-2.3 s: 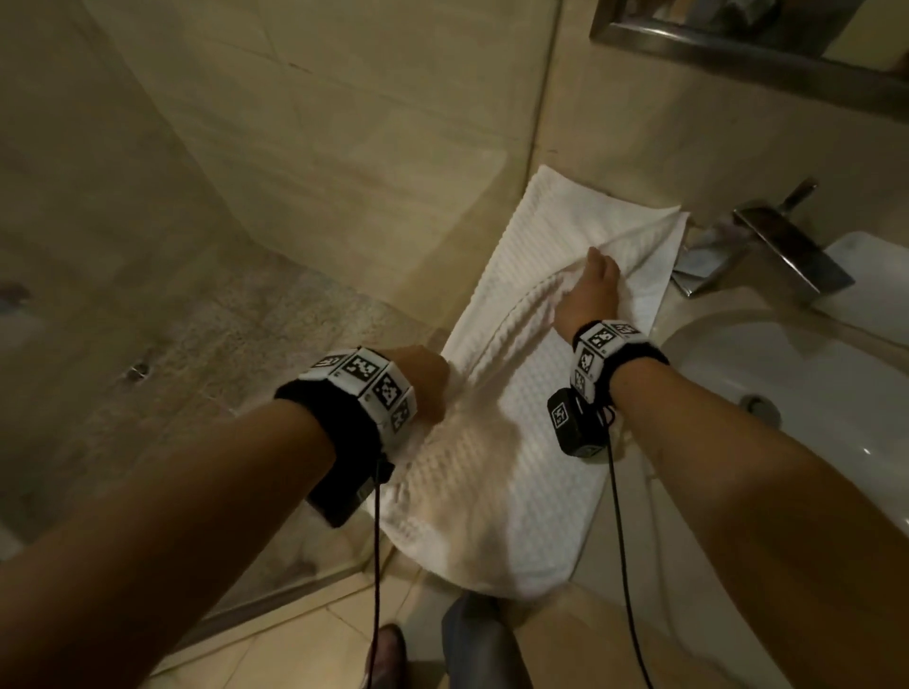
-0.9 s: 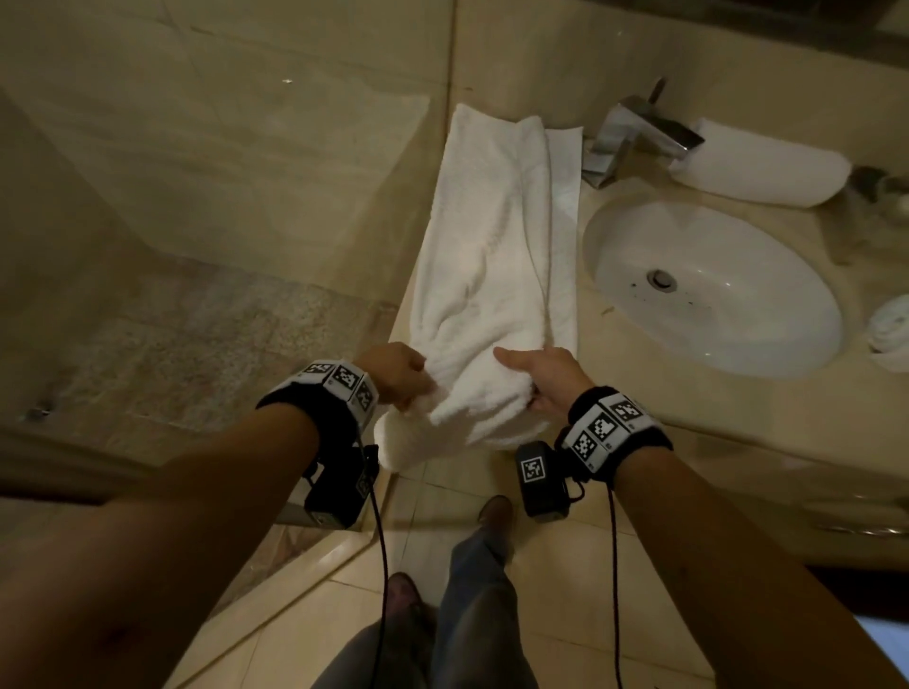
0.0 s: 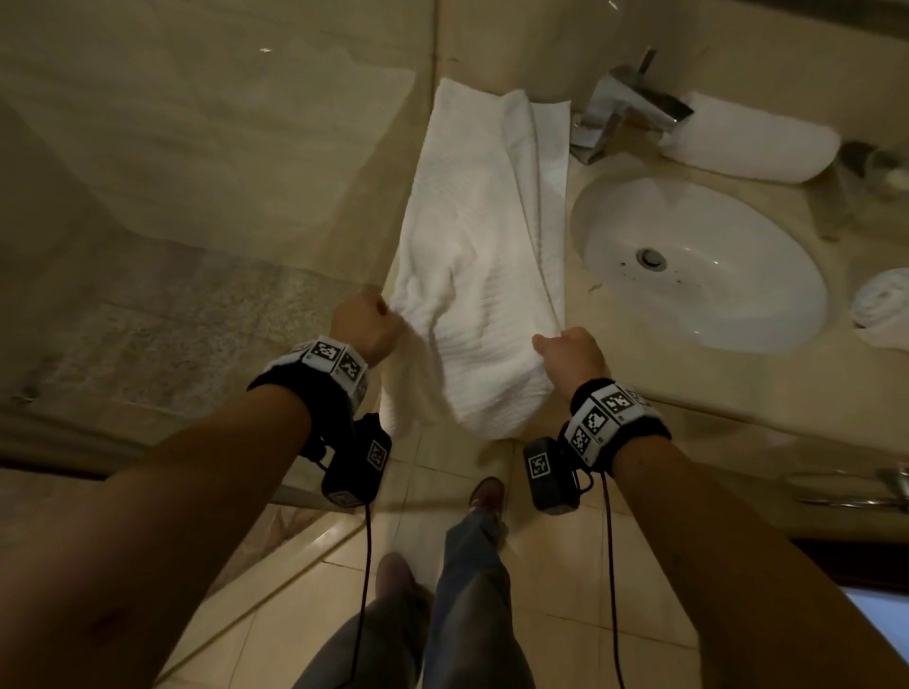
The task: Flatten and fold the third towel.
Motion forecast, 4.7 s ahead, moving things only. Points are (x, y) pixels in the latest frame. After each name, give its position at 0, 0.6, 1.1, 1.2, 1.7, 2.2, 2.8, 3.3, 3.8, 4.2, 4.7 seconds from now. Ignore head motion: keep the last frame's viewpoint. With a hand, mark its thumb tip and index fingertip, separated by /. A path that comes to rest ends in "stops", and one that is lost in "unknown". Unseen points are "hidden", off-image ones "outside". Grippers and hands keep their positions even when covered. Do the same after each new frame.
white textured towel: (480, 266) (478, 265) (479, 267) (477, 267) (477, 266) (481, 264) (487, 252) (489, 247) (486, 240) (491, 206) (486, 203)
left hand: (395, 317)/(388, 320) (412, 332)/(375, 311) (385, 292)/(378, 290) (388, 306)/(369, 298) (384, 308)/(371, 311) (415, 305)/(391, 316) (418, 259)/(387, 243) (435, 205)/(399, 185) (452, 147)/(424, 133) (460, 101)/(431, 94) (441, 80)/(433, 88)
right hand: (535, 336)/(552, 341) (521, 341)/(532, 353) (558, 347)/(562, 344) (555, 352)/(561, 339) (553, 367)/(554, 347) (548, 334)/(567, 349) (550, 286)/(560, 288) (549, 221)/(558, 223) (558, 155)/(561, 158) (551, 97)/(549, 116) (543, 119)/(561, 118)

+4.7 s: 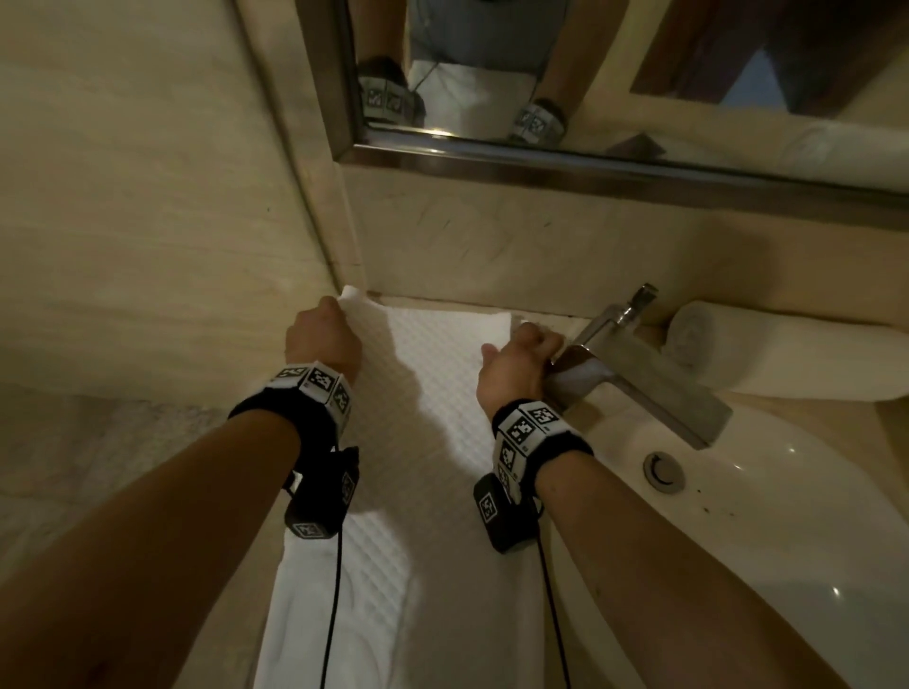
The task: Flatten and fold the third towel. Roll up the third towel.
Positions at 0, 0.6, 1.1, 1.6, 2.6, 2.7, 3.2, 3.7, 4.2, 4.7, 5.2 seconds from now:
white textured towel: (422, 504) (422, 497) (426, 480) (421, 508) outside outside outside outside outside outside outside
left hand: (335, 317)/(329, 318) (347, 317)/(336, 312) (353, 311)/(337, 281) (430, 374)/(409, 328) outside outside outside outside outside outside outside
right hand: (494, 351)/(520, 337) (512, 331)/(526, 326) (519, 322)/(548, 294) (459, 399)/(475, 330) outside outside outside outside outside outside outside

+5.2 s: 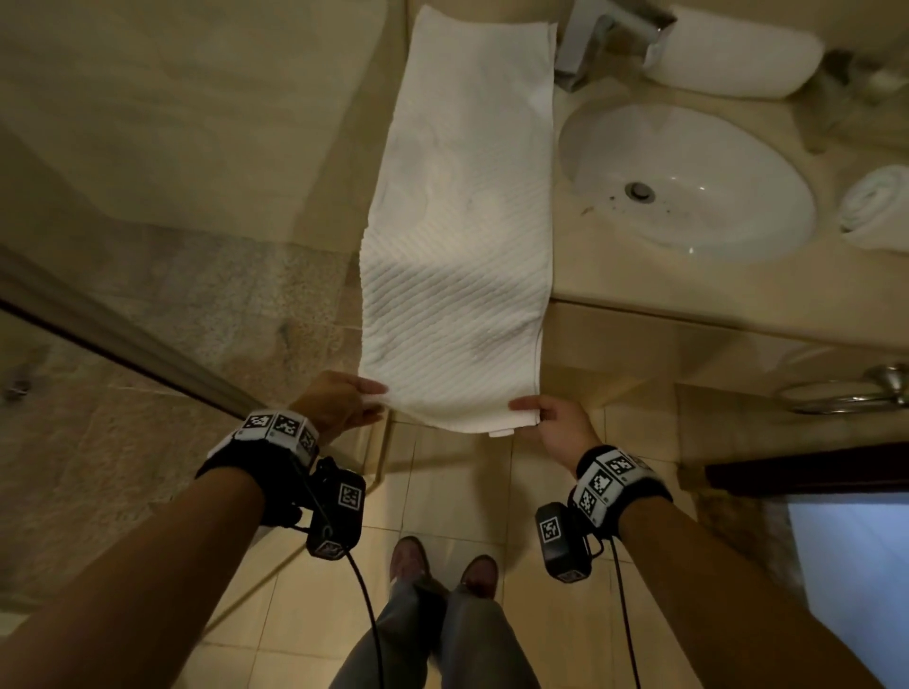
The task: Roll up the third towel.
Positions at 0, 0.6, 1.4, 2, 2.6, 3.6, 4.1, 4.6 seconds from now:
white textured towel: (462, 227) (463, 222) (465, 208) (464, 208) (464, 200) (470, 186) (469, 179) (471, 168)
left hand: (366, 413)/(388, 398) (371, 372)/(359, 380) (383, 380)/(396, 361) (380, 331)/(381, 342) (373, 355)/(386, 337) (394, 287)/(384, 282) (375, 314)/(386, 270) (382, 254)/(378, 278)
right hand: (516, 429)/(508, 408) (513, 393)/(516, 398) (528, 392)/(528, 377) (527, 349)/(528, 365) (523, 379)/(526, 347) (523, 310)/(531, 305) (532, 343)/(531, 299) (535, 283)/(536, 287)

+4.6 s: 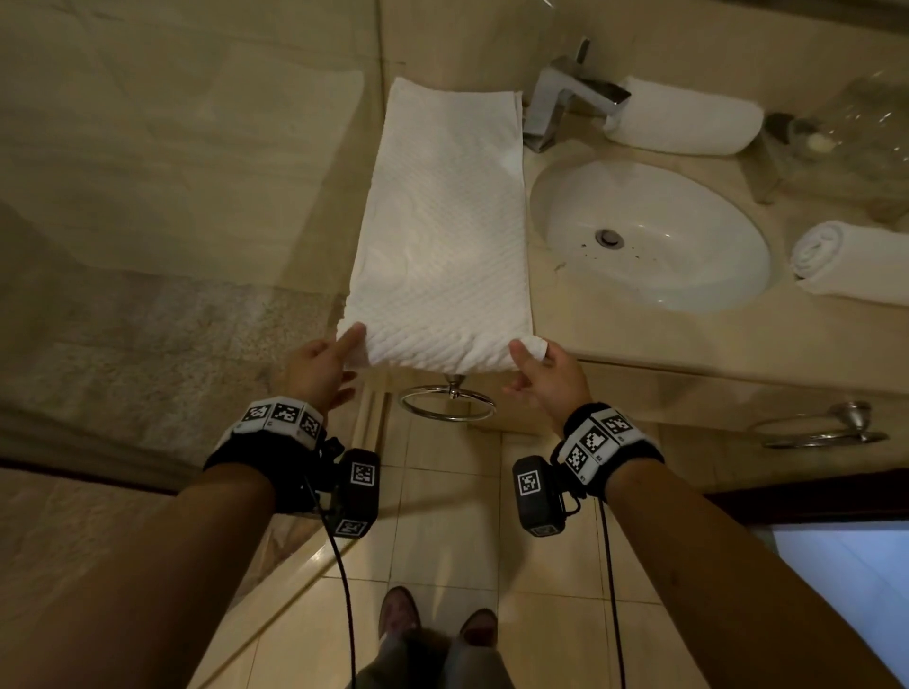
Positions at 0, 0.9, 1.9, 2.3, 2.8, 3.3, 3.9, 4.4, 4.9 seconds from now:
white textured towel: (446, 239) (444, 222) (450, 200) (451, 190) (453, 187) (453, 182) (452, 175) (452, 162) (448, 161)
left hand: (361, 323)/(358, 344) (374, 294)/(372, 307) (444, 302)/(435, 263) (433, 315)/(432, 261) (442, 280)/(435, 252) (446, 274)/(435, 241) (440, 261)/(444, 226) (425, 250)/(435, 211) (431, 246)/(436, 209)
right hand: (511, 345)/(513, 346) (471, 351)/(454, 295) (457, 327)/(453, 260) (450, 288)/(457, 268) (457, 303)/(445, 248) (458, 286)/(454, 239) (450, 261)/(454, 228) (465, 244)/(452, 215) (455, 251)/(451, 203)

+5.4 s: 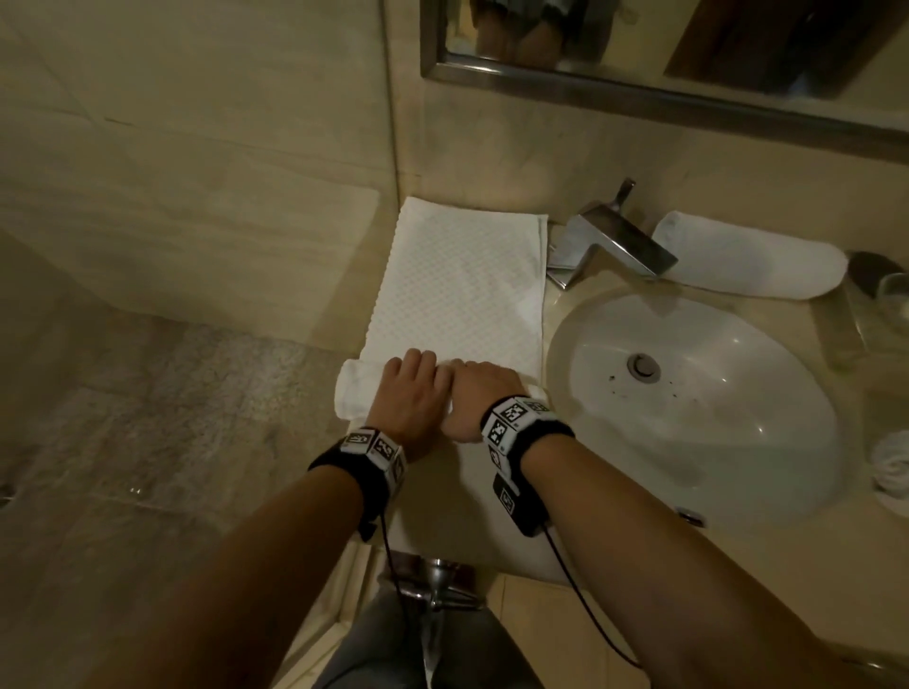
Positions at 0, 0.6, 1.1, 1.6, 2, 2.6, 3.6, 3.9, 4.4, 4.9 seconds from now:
white textured towel: (456, 327) (453, 315) (457, 331) (452, 342) (452, 335) (454, 339) (455, 341) (456, 344) stops
left hand: (436, 418)/(437, 382) (452, 393)/(446, 353) (448, 422)/(451, 368) (454, 424)/(450, 374) (446, 422)/(451, 356) (454, 413)/(453, 362) (449, 419)/(457, 357) (458, 410)/(459, 358) (470, 412)/(460, 348) (467, 400)/(461, 344)
right hand: (445, 411)/(452, 383) (456, 405)/(452, 352) (459, 439)/(458, 376) (461, 424)/(464, 398) (461, 422)/(459, 357) (465, 414)/(463, 364) (467, 409)/(466, 358) (467, 415)/(469, 379) (471, 410)/(472, 367) (459, 398)/(464, 345)

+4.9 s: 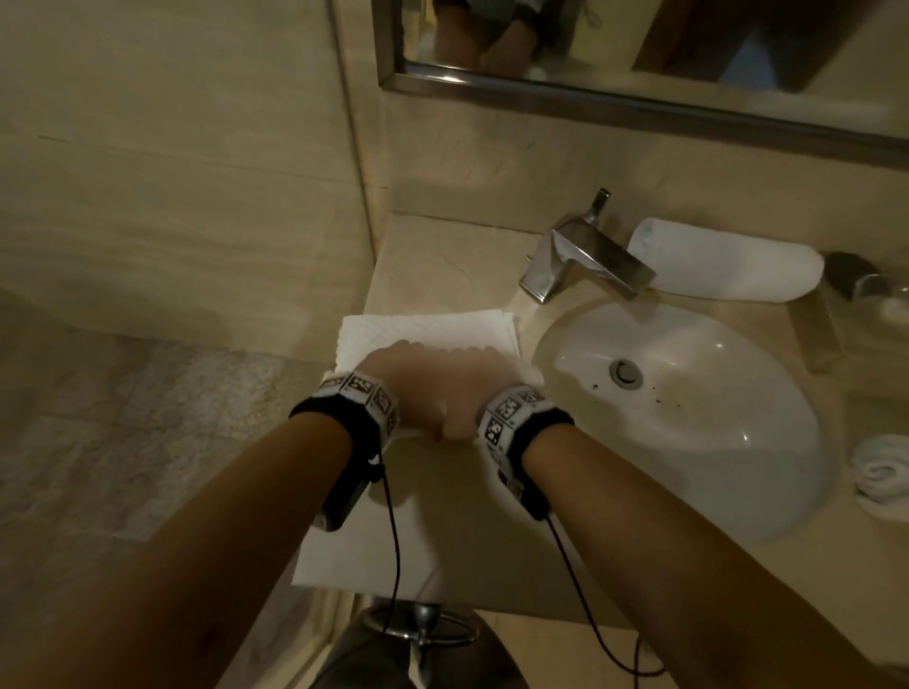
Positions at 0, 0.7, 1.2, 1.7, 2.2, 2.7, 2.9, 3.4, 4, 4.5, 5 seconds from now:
white textured towel: (429, 376) (426, 387) (435, 386) (437, 381) (434, 386) (435, 391) (434, 393) (435, 392) (434, 388) (431, 375) (453, 378)
left hand: (445, 430)/(437, 368) (453, 433)/(436, 368) (447, 419)/(437, 361) (438, 422)/(437, 357) (448, 423)/(441, 354) (447, 430)/(442, 355) (446, 429)/(443, 352) (449, 428)/(446, 350) (447, 425)/(443, 353) (451, 399)/(423, 344) (416, 353)/(409, 328)
right hand: (436, 429)/(440, 371) (451, 431)/(453, 392) (442, 416)/(444, 359) (447, 414)/(448, 352) (447, 408)/(447, 368) (446, 417)/(449, 375) (446, 415)/(451, 376) (447, 415)/(451, 375) (449, 419)/(453, 362) (448, 410)/(450, 349) (483, 359)/(481, 347)

